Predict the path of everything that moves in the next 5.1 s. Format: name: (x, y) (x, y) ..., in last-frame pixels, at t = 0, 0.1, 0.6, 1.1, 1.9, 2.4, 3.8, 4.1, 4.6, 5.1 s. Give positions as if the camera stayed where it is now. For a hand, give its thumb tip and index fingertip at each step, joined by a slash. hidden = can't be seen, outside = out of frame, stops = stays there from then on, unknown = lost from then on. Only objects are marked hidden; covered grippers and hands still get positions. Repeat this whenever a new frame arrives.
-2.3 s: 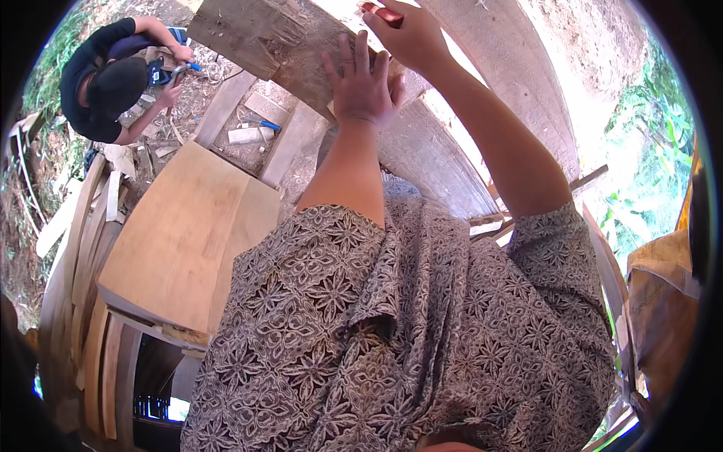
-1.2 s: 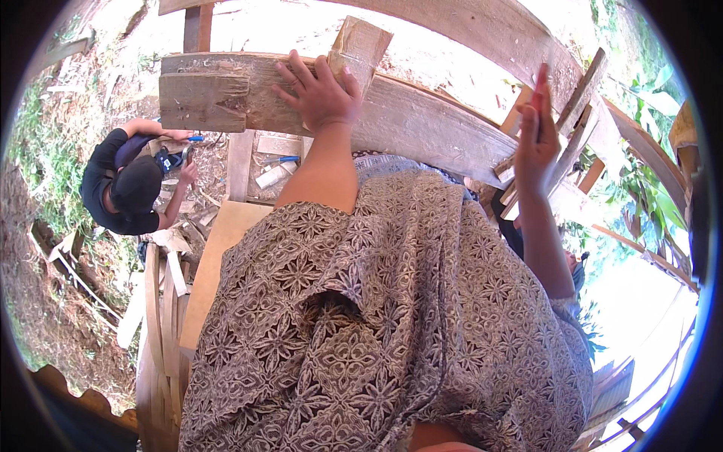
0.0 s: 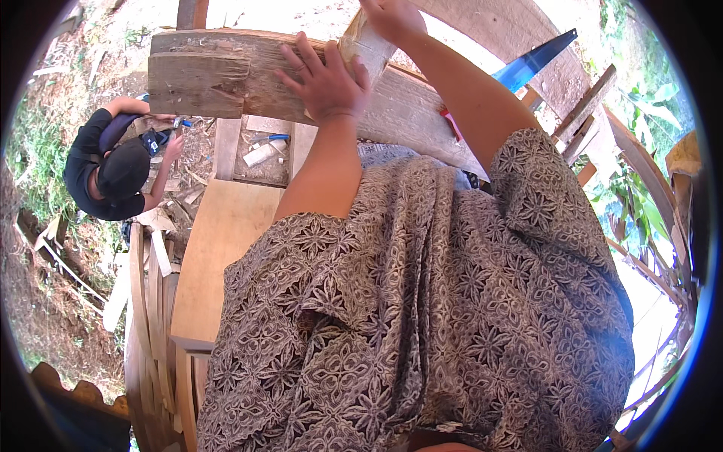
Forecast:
hand saw with red handle: (514, 75) (514, 75) (514, 75) (514, 75) (514, 75) (506, 78) (489, 76) (478, 60) (455, 44) (446, 52)
short pale wooden block: (366, 47) (367, 46) (363, 46) (363, 42) (356, 46) (358, 47) (321, 21) (286, 11) (208, 38) outside
left hand: (356, 58)/(332, 49) (356, 57)/(332, 48) (352, 61)/(327, 47) (354, 60)/(327, 47) (353, 52)/(327, 27) (346, 45)/(321, 20) (320, 2)/outside (286, 29)/(271, 1) (190, 35)/(178, 29) (207, 8)/(205, 10)
right hand: outside/(373, 18) outside/(370, 18) (392, 6)/(384, 20) (384, 8)/(366, 28) (389, 27)/(378, 32) (455, 96)/(470, 93) (441, 120)/(454, 102) (428, 109)/(441, 89) (412, 103)/(423, 81) (408, 113)/(417, 91)

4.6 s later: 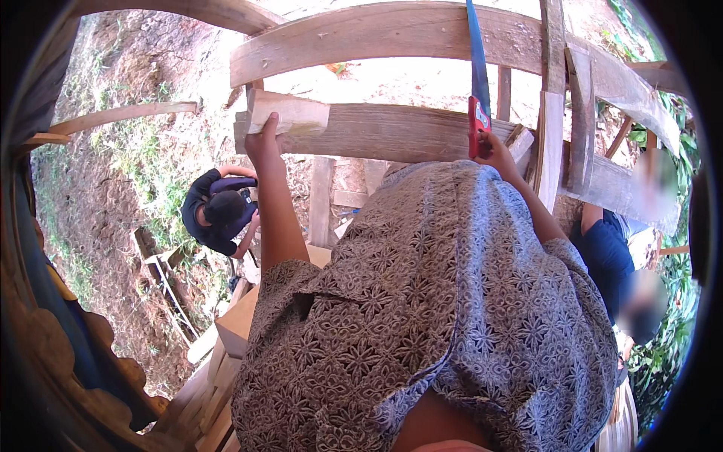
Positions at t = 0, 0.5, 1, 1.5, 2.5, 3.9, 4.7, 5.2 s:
hand saw with red handle: (480, 86) (472, 94) (494, 96) (501, 84) (382, 128) (349, 114) (332, 92) (317, 99)
short pale wooden block: (289, 115) (307, 81) (341, 90) (350, 93) (345, 88) (337, 87) (376, 60) (350, 71)
left hand: (274, 112)/(268, 109) (290, 97)/(293, 100) (335, 128)/(327, 137) (358, 130)/(327, 121) (356, 124)/(326, 123) (345, 124)/(319, 122) (393, 114)/(361, 108) (360, 115)/(331, 111)
right hand: (473, 158)/(478, 134) (468, 166)/(472, 144) (493, 181)/(498, 158) (533, 154)/(532, 156) (440, 154)/(459, 153) (395, 130)/(405, 127) (350, 91)/(363, 90) (350, 108)/(366, 105)

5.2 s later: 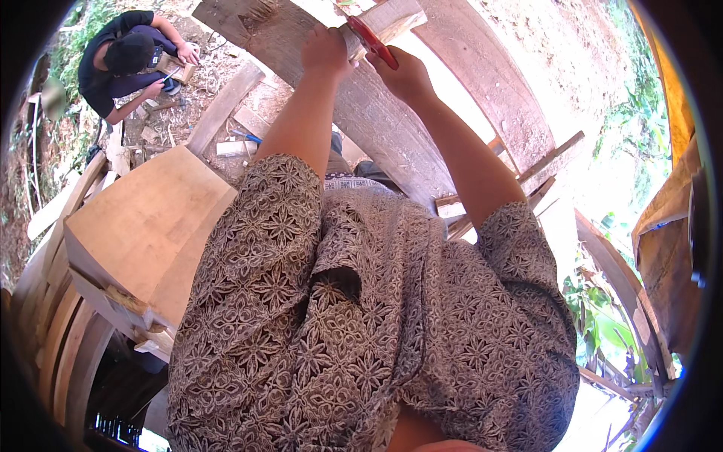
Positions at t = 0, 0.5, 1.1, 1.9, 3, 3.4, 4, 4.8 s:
hand saw with red handle: (352, 23) (411, 61) (415, 45) (357, 12) (408, 66) (418, 98) (459, 133) (424, 118)
short pale wooden block: (386, 23) (402, 38) (450, 61) (408, 31) (422, 77) (416, 72) (434, 88) (415, 89)
left hand: (354, 62)/(332, 37) (374, 69)/(353, 44) (422, 105)/(403, 77) (373, 71)/(357, 45) (392, 110)/(375, 76) (385, 101)/(369, 75) (402, 116)/(387, 87) (380, 110)/(366, 91)
right hand: (369, 56)/(381, 64) (448, 109)/(452, 118) (428, 60)/(437, 69) (370, 36)/(375, 40) (432, 104)/(434, 113) (444, 149)/(444, 153) (494, 186)/(499, 203) (444, 172)/(443, 178)

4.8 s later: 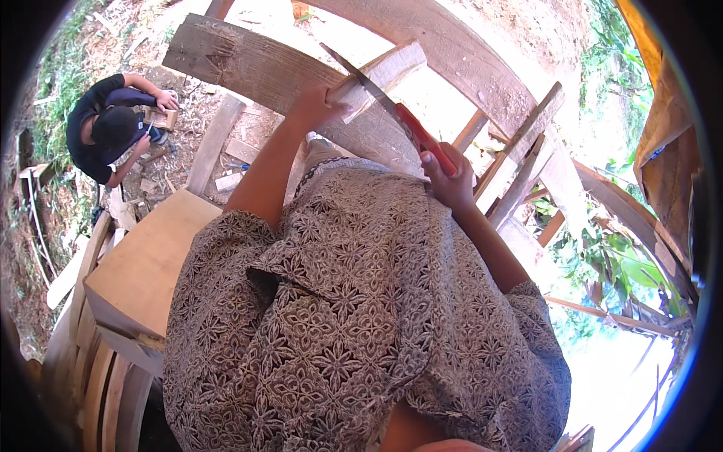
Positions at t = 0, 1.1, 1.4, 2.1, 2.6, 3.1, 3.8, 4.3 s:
hand saw with red handle: (387, 104) (367, 126) (371, 124) (385, 124) (465, 110) (452, 116) (429, 123) (416, 116)
short pale wooden block: (377, 80) (343, 86) (344, 86) (346, 91) (352, 96) (319, 110) (311, 84) (315, 39)
left hand: (349, 110)/(332, 96) (325, 126)/(317, 105) (330, 126)/(309, 103) (342, 125)/(309, 106) (324, 100)/(313, 91) (287, 92)/(282, 90) (274, 90)/(273, 91) (289, 66)/(280, 72)
right hand: (421, 151)/(424, 159) (398, 173)/(400, 171) (402, 173)/(405, 173) (425, 175)/(418, 170) (482, 174)/(468, 169) (466, 174)/(454, 171) (434, 182)/(426, 180) (416, 173)/(413, 171)

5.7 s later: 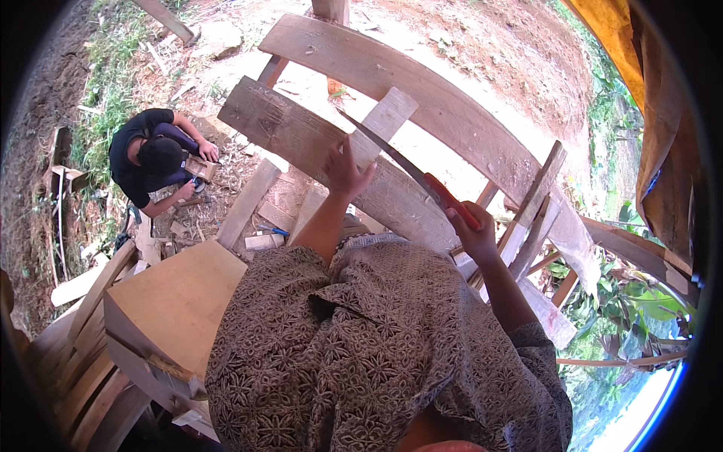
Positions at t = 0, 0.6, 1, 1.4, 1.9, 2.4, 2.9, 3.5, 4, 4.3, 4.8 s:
hand saw with red handle: (413, 171) (409, 175) (414, 176) (412, 169) (430, 182) (385, 137) (392, 167) (403, 171) (409, 149) (366, 132) (386, 159)
short pale wooden block: (380, 128) (373, 123) (378, 123) (380, 123) (381, 122) (386, 119) (380, 121) (378, 120) (393, 124) (396, 124) (389, 124)
left hand: (370, 165)/(347, 137) (344, 138)/(336, 140) (351, 136)/(342, 138) (350, 143)/(341, 142) (355, 142)/(344, 143) (356, 139)/(345, 140) (353, 136)/(339, 137) (348, 139)/(334, 136) (361, 143)/(351, 138) (365, 147)/(354, 144) (354, 137)/(348, 136)
right hand: (449, 211)/(452, 215) (442, 213)/(447, 217) (447, 216)/(453, 218) (445, 208)/(454, 213) (470, 223)/(475, 225) (412, 150)/(430, 162) (412, 206)/(421, 203) (433, 212)/(440, 215) (445, 176)/(459, 189) (372, 144)/(384, 152) (410, 191)/(417, 195)

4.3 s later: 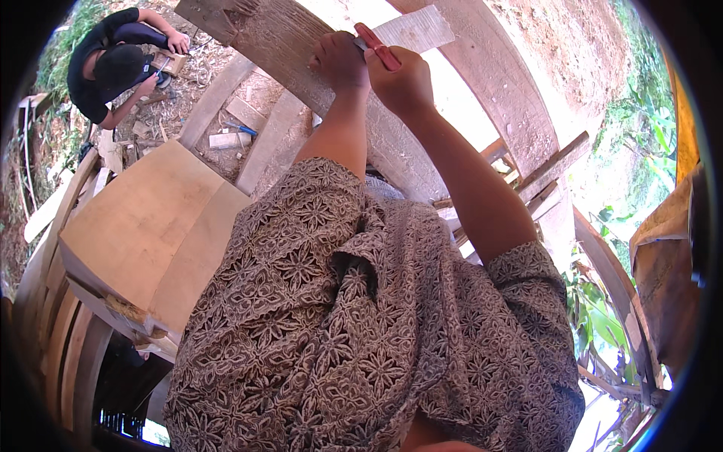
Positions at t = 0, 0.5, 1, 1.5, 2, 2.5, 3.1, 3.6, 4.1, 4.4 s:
hand saw with red handle: (364, 36) (383, 74) (418, 80) (358, 26) (393, 65) (420, 90) (363, 33) (407, 86) (409, 70) (413, 69)
short pale wooden block: (407, 34) (398, 31) (400, 33) (406, 36) (402, 34) (402, 38) (407, 36) (405, 33) (416, 53) (420, 52)
left hand: (359, 52)/(345, 45) (347, 38)/(339, 35) (352, 45)/(342, 34) (361, 48)/(350, 44) (351, 41)/(347, 36) (357, 49)/(350, 40) (362, 44)/(351, 42) (354, 40)/(347, 34) (364, 41)/(363, 35) (373, 41)/(368, 35)
right hand: (368, 53)/(381, 67) (403, 120)/(411, 126) (460, 136)/(467, 154) (369, 50)/(379, 65) (411, 127)/(415, 129) (458, 155)/(462, 169) (371, 61)/(381, 74) (426, 138)/(426, 143) (444, 111)/(445, 143) (458, 114)/(447, 147)

